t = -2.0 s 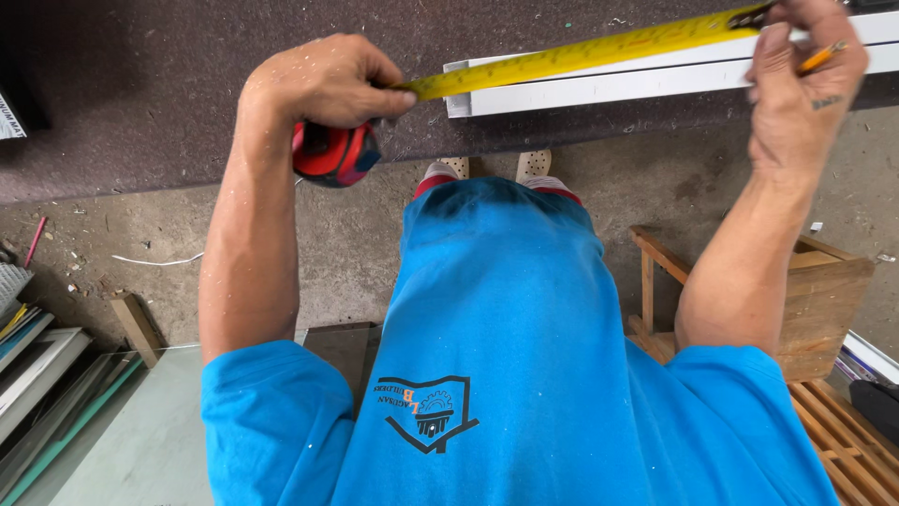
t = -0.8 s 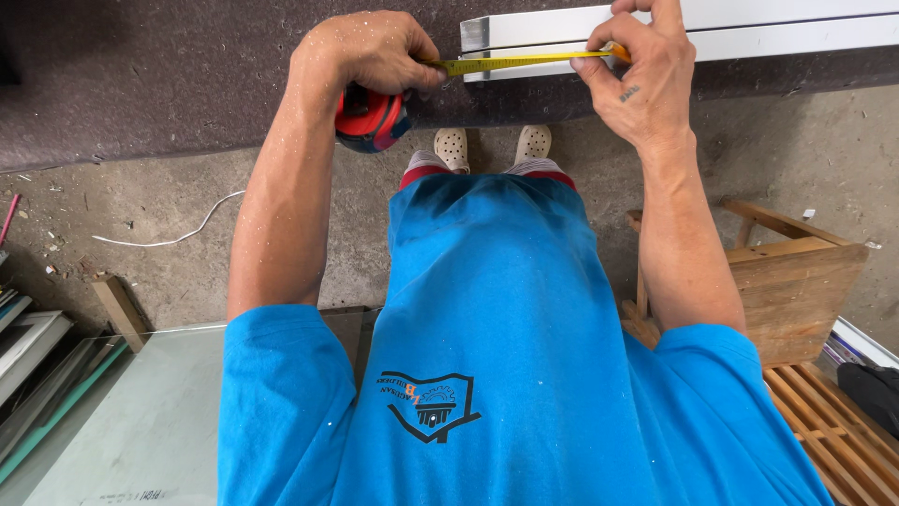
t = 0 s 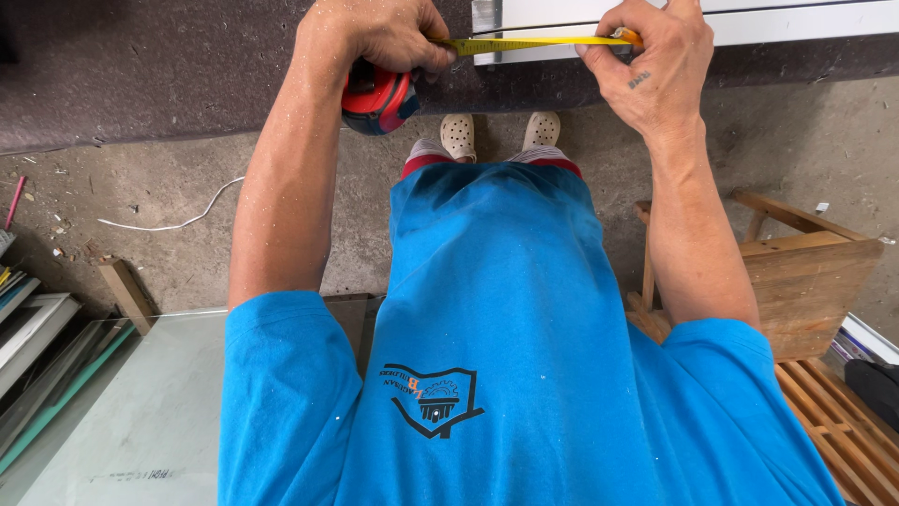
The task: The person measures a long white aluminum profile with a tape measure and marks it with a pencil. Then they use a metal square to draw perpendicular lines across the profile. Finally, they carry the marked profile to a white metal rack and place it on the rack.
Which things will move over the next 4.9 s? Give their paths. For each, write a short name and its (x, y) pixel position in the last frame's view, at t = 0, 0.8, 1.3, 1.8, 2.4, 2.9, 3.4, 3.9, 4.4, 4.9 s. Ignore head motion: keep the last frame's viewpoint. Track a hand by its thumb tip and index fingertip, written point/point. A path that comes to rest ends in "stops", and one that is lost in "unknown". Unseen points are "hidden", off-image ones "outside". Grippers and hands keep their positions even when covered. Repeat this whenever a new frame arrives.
red tape measure: (377, 100) (378, 99) (379, 98) (381, 99) (379, 98) (356, 110) (327, 77) (317, 61) stops
yellow pencil: (631, 38) (661, 73) (566, 127) (534, 129) (679, 52) (789, 78) (620, 53) (611, 41) (664, 99) (571, 117)
pair of long plain white aluminum profiles: (723, 20) (723, 20) (723, 20) (723, 20) (723, 20) (723, 20) outside outside outside outside
left hand: (439, 61)/(442, 46) (437, 62)/(441, 45) (435, 59)/(441, 43) (438, 61)/(442, 44) (434, 67)/(439, 48) (412, 39)/(406, 45) outside outside (491, 64)/(472, 2) (529, 55)/outside
right hand: (591, 51)/(604, 42) (606, 47)/(643, 6) (521, 105)/(536, 56) (498, 114)/(510, 61) (621, 41)/(640, 11) (730, 26)/(737, 20) (586, 32)/(603, 17) (585, 23)/(605, 33) (624, 53)/(633, 50) (543, 100)/(595, 20)

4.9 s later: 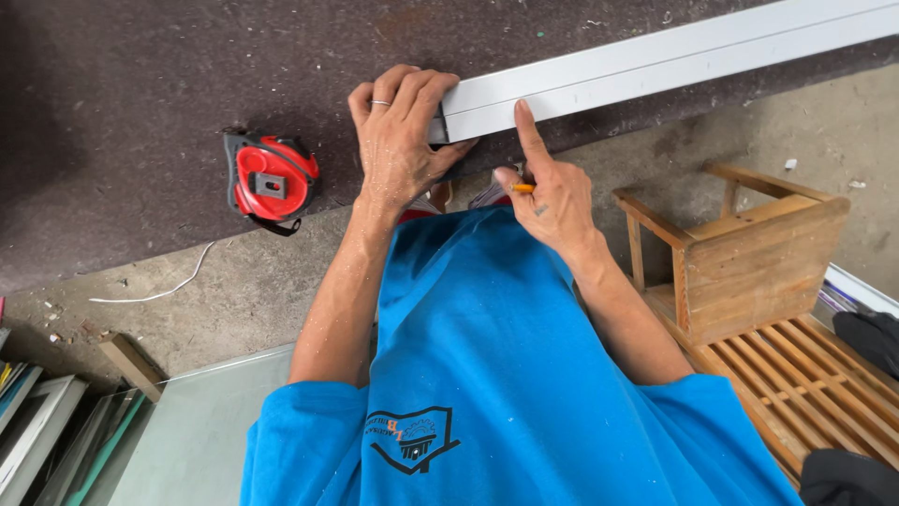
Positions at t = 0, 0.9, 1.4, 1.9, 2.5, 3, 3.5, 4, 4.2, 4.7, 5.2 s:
yellow pencil: (523, 188) (583, 169) (587, 161) (658, 161) (814, 140) (819, 116) outside outside outside outside hidden
pair of long plain white aluminum profiles: (667, 60) (697, 55) (702, 55) (737, 45) (890, 10) outside (846, 10) outside outside outside outside
left hand: (474, 138)/(452, 81) (472, 141)/(454, 86) (468, 142)/(457, 84) (470, 142)/(458, 88) (480, 141)/(475, 83) (477, 145)/(472, 82) (470, 149)/(456, 84) (664, 68)/outside outside outside outside
right hand: (495, 174)/(528, 103) (556, 159)/(597, 90) (556, 154)/(596, 84) (625, 143)/(683, 76) (778, 122)/(849, 59) (784, 113)/(833, 28) outside outside outside outside outside

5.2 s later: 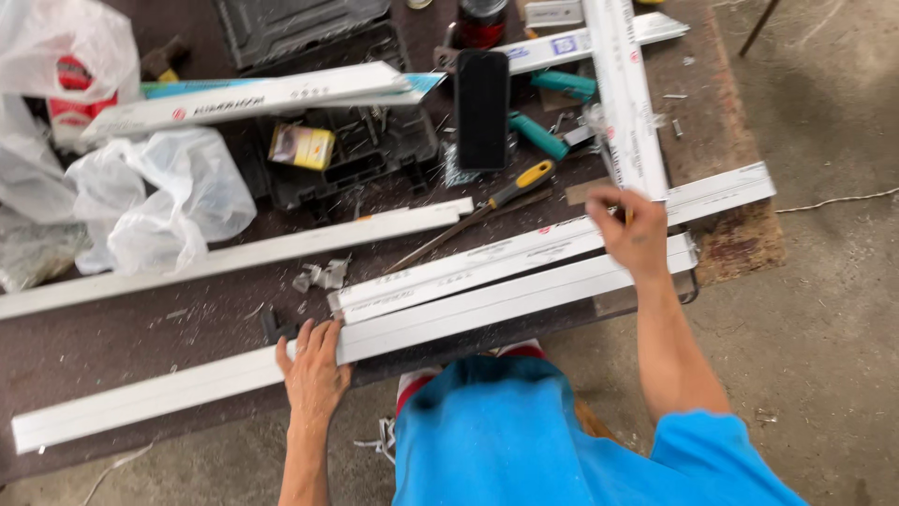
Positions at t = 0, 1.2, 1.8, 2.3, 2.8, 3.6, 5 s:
yellow pencil: hidden (716, 91) (756, 80) (694, 41) (805, 143) (712, 264) (720, 273)
pair of long plain white aluminum profiles: (372, 337) (643, 248) (643, 248) (643, 248) (643, 248) (590, 315) (588, 269)
metal try square: (553, 13) (569, 7) outside (627, 2) (478, 270) (606, 281) (643, 244)
mitered white Alumdragon profile: (625, 91) (665, 10) (703, 5) outside (661, 135) hidden hidden
left hand: (345, 365)/(336, 321) (536, 8)/outside outside (557, 76)/(561, 13) (500, 366)/(481, 323) (598, 357)/(596, 323) (632, 323)/(641, 271)
right hand: (593, 207)/(596, 196) (672, 128)/(710, 80) (708, 126)/(750, 75) (655, 81)/(693, 32) (745, 152)/(748, 150) (685, 266)/(696, 243) (679, 269)/(691, 250)

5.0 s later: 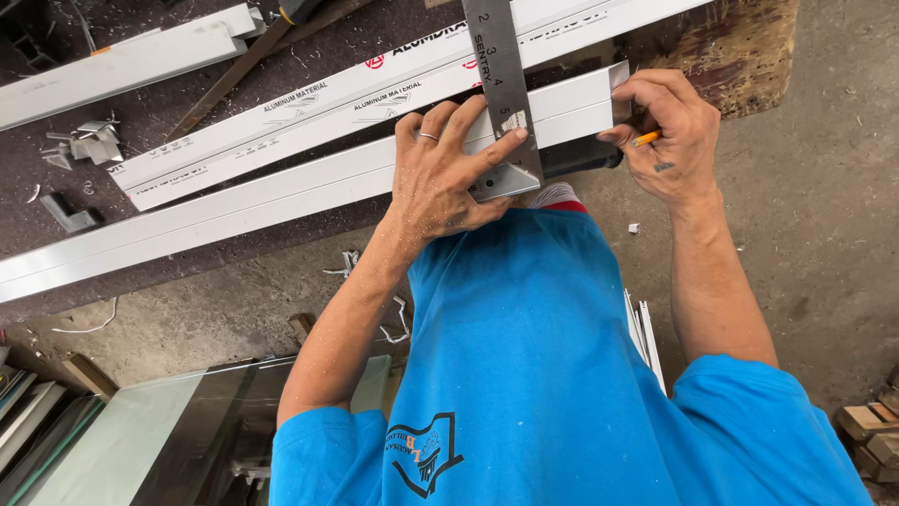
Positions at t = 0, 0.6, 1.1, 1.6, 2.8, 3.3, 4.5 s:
yellow pencil: (648, 138) (648, 137) (655, 137) (602, 139) (584, 92) stops
pair of long plain white aluminum profiles: (302, 191) (310, 177) (309, 182) (294, 198) (192, 273) (181, 264) (212, 235)
metal try square: (506, 98) (509, 102) (512, 103) (510, 98) (508, 97) (375, 138) (446, 132)
left hand: (512, 208)/(524, 135) (514, 208)/(526, 134) (510, 207)/(526, 133) (508, 207)/(525, 131) (499, 205)/(518, 133) (400, 235)/(394, 173) (461, 222)/(458, 155)
right hand: (590, 129)/(616, 95) (590, 130)/(617, 97) (594, 134)/(617, 95) (574, 116)/(581, 120) (579, 129)/(565, 110) (559, 136)/(559, 109) (556, 135)/(553, 111)

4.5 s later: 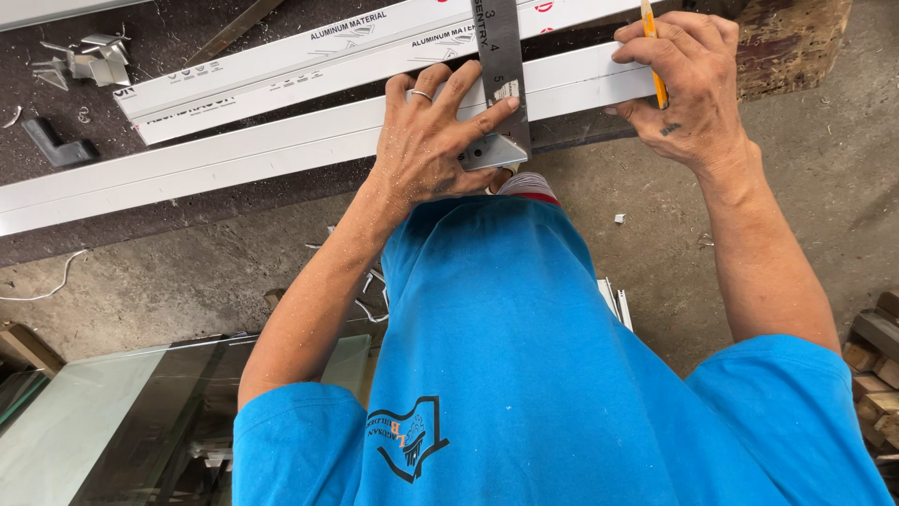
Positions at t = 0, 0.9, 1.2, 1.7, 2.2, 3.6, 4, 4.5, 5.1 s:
yellow pencil: (655, 53) (566, 110) (566, 148) (567, 48) (577, 64) (578, 75) (500, 132) (497, 201) (536, 74)
pair of long plain white aluminum profiles: (316, 141) (313, 140) (319, 135) (295, 148) (270, 152) (288, 146) (284, 147) (280, 149) (261, 154)
metal try square: (503, 82) (503, 75) (504, 82) (501, 77) (401, 94) (437, 99) (435, 93) (437, 98) (392, 95)
left hand: (504, 181)/(516, 106) (493, 178)/(515, 102) (492, 178)/(515, 104) (488, 176)/(510, 103) (413, 191)/(418, 128) (440, 185)/(448, 119) (435, 191)/(445, 118) (440, 185)/(445, 118) (404, 197)/(404, 128)
right hand: (613, 95)/(621, 66) (549, 98)/(552, 89) (545, 128)/(546, 129) (553, 118)/(555, 74) (541, 121)/(556, 75) (541, 121)/(552, 68) (483, 135)/(479, 106) (492, 183)/(480, 177) (525, 126)/(517, 83)

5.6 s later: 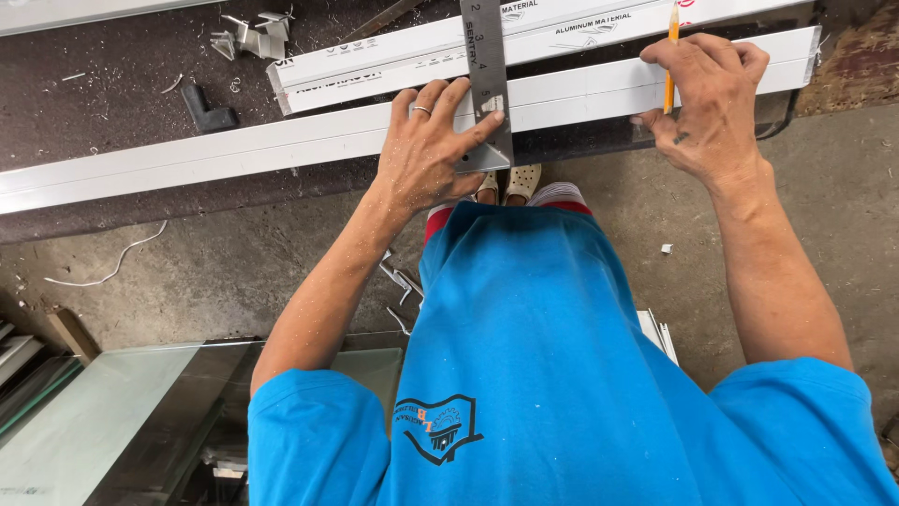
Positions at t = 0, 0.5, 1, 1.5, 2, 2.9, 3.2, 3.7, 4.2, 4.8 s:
yellow pencil: (671, 59) (670, 61) (672, 63) (584, 132) (544, 134) (576, 88) (575, 87) (575, 85) (488, 138) (493, 197)
pair of long plain white aluminum profiles: (365, 132) (369, 132) (369, 132) (365, 133) (376, 129) (286, 144) (315, 141) stops
metal try square: (487, 82) (498, 89) (501, 87) (497, 74) (503, 83) (404, 92) (431, 90) stops
left hand: (480, 180)/(500, 117) (489, 181)/(511, 114) (492, 183)/(512, 117) (495, 183)/(510, 112) (494, 185)/(512, 112) (407, 196)/(415, 132) (433, 189)/(443, 127) stops
right hand: (641, 115)/(655, 73) (647, 114)/(656, 72) (643, 114)/(653, 72) (570, 121)/(568, 95) (528, 128)/(532, 124) (546, 127)/(566, 82) (541, 129)/(563, 84) (542, 130)/(561, 80) (476, 130)/(479, 108) (487, 178)/(488, 183)

